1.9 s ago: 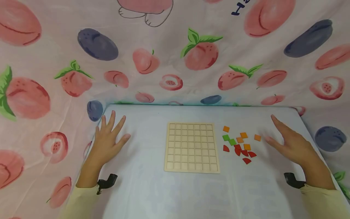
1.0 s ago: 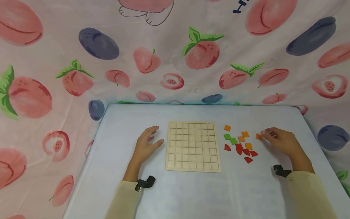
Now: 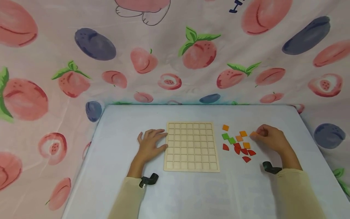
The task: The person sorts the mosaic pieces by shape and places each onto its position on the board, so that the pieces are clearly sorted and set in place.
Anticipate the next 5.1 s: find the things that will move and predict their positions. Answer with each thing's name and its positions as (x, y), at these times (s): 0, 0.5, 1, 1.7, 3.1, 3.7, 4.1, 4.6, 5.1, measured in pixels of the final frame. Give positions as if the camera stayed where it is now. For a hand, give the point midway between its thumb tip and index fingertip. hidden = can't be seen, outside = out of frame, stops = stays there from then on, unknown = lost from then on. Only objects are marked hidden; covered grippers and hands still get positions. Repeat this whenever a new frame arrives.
light orange square tile: (254, 135) (220, 135) (193, 136) (174, 135) (171, 137) stops
right hand: (254, 134) (220, 134) (194, 135) (177, 133) (174, 136) (173, 136) (174, 136) (184, 137) (206, 131)

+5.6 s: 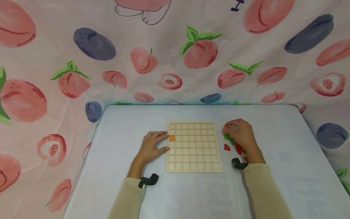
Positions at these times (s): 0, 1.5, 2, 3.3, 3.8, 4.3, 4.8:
orange square tile: hidden (226, 129) (221, 130) (192, 134) (182, 134) (178, 134) (178, 137)
right hand: (225, 127) (228, 129) (222, 129) (192, 132) (183, 132) (179, 132) (179, 136)

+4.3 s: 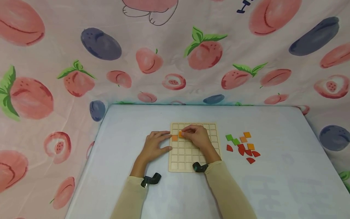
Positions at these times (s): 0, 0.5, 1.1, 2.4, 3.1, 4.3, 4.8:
right hand: (182, 132) (182, 136) (183, 136) (184, 136) (193, 134) (229, 136) (230, 137)

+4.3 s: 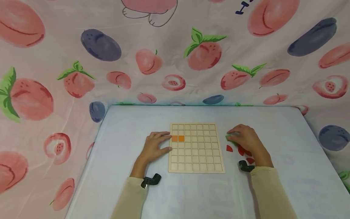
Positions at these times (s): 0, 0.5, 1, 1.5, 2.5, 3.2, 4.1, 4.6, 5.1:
green square tile: (229, 137) (229, 138) (229, 138) (224, 136) (200, 135) (188, 138) stops
right hand: (229, 136) (229, 137) (231, 137) (226, 134) (201, 133) (189, 136) (189, 136) (189, 136) (192, 135)

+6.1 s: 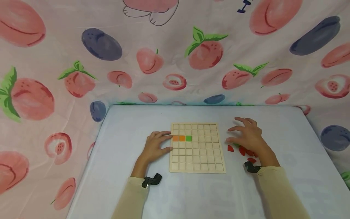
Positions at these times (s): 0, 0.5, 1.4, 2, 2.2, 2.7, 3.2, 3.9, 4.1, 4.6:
green square tile: (237, 143) (237, 143) (237, 140) (227, 136) (223, 136) (224, 137) (220, 135) (203, 133) (198, 135) (195, 136)
right hand: (228, 136) (237, 141) (237, 140) (229, 133) (226, 133) (225, 137) (220, 134) (204, 132) (200, 132) (197, 134)

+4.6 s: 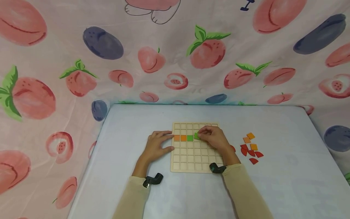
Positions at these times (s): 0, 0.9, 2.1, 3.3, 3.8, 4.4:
right hand: (198, 134) (198, 136) (198, 136) (231, 133) (248, 135) (251, 136)

